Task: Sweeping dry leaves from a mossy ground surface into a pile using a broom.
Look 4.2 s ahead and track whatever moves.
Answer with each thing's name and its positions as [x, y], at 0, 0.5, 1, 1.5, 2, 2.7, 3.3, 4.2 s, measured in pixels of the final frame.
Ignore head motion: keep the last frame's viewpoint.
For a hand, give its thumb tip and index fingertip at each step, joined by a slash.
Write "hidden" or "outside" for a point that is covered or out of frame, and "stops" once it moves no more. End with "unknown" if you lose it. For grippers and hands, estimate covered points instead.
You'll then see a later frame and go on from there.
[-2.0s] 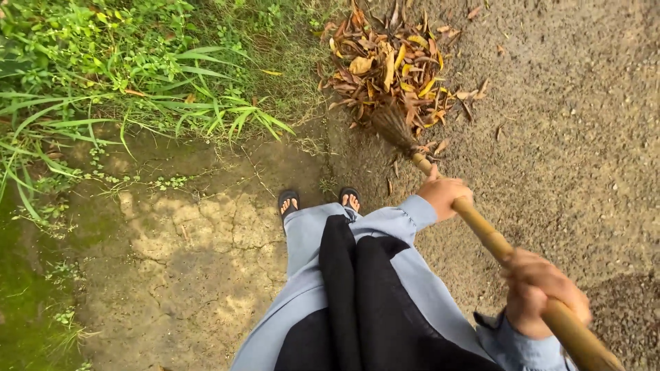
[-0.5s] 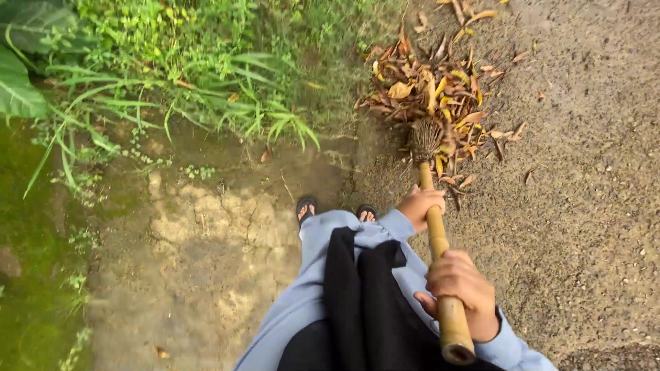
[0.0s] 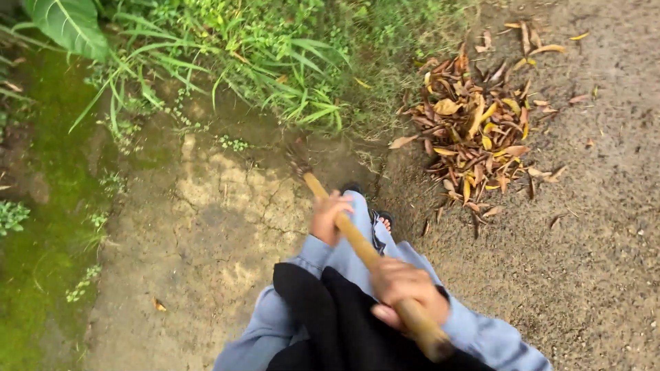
bamboo-handled broom: [349, 229] [359, 191] [357, 194] [448, 203] [400, 160] [374, 170] [356, 164] [408, 184]
pile of dry leaves: [472, 126] [472, 126] [472, 126] [477, 104] [482, 99] stops
narrow yellow leaf: [362, 82] [362, 82] [362, 82] [362, 82] [362, 82] [362, 82] [362, 82] [398, 58]
left hand: [343, 219]/[352, 216] [369, 188]/[364, 184] [363, 199]/[372, 198] [450, 203]/[454, 207] [392, 164]/[406, 162] [371, 175]/[383, 173] [354, 168]/[365, 167] [418, 185]/[414, 173]
right hand: [374, 315]/[384, 312] [346, 217]/[353, 227] [353, 231]/[366, 246] [403, 236]/[412, 255] [396, 183]/[396, 201] [364, 228]/[370, 239] [349, 192]/[356, 208] [380, 203]/[391, 223]

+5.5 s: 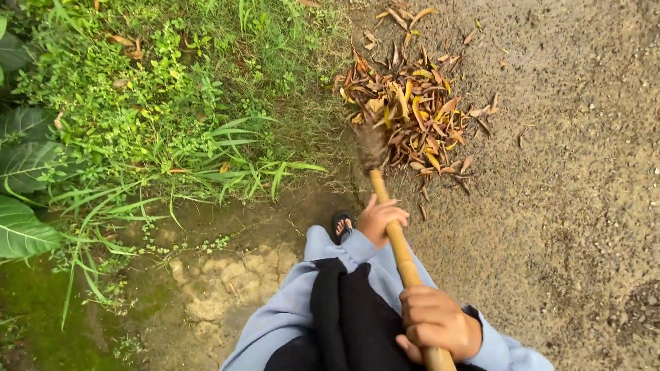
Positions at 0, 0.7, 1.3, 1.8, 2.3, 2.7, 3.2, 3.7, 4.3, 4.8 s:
bamboo-handled broom: [397, 237] [427, 271] [342, 327] [198, 325] [170, 256] [153, 289] [187, 262] [152, 285] [196, 282] [152, 278]
small orange-brown leaf: [224, 167] hidden hidden hidden hidden [99, 226] hidden hidden hidden [124, 231]
left hand: [399, 228]/[403, 226] [422, 250]/[429, 245] [339, 282]/[341, 280] [225, 271]/[223, 273] [208, 228]/[203, 219] [208, 256]/[209, 257] [228, 235]/[231, 234] [205, 252]/[205, 252] [244, 255]/[244, 256] [193, 250]/[196, 248]
right hand: [395, 338]/[413, 340] [430, 362]/[451, 359] outside outside [109, 327]/[123, 328] outside [119, 324]/[131, 334] outside [109, 367]/outside [70, 346]/[91, 345]

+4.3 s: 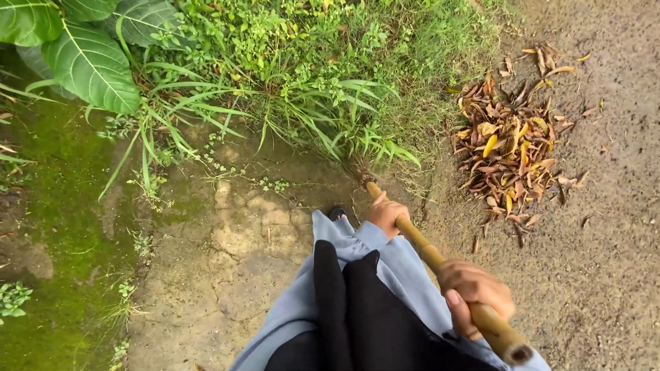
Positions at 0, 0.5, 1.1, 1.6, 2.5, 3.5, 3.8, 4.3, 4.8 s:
bamboo-handled broom: [409, 231] [337, 204] [364, 236] [438, 249] [453, 259] [576, 288] [627, 339] [604, 310] [615, 337]
pile of dry leaves: [506, 147] [506, 147] [506, 147] [506, 147] [506, 147] [506, 147] [506, 147] [603, 175] [591, 176]
small orange-brown leaf: hidden [338, 147] [338, 147] [431, 178] hidden hidden hidden hidden hidden
left hand: [398, 220]/[405, 221] [329, 191]/[338, 190] [355, 228]/[364, 227] [437, 242]/[442, 246] [427, 243]/[432, 243] [531, 262]/[517, 249] [581, 334]/[591, 321] [542, 296]/[560, 297] [558, 319]/[570, 326]
right hand: [446, 290]/[449, 303] [343, 245]/[357, 252] [387, 307]/[404, 312] [429, 284]/[444, 298] [514, 317]/[533, 329] outside outside outside outside

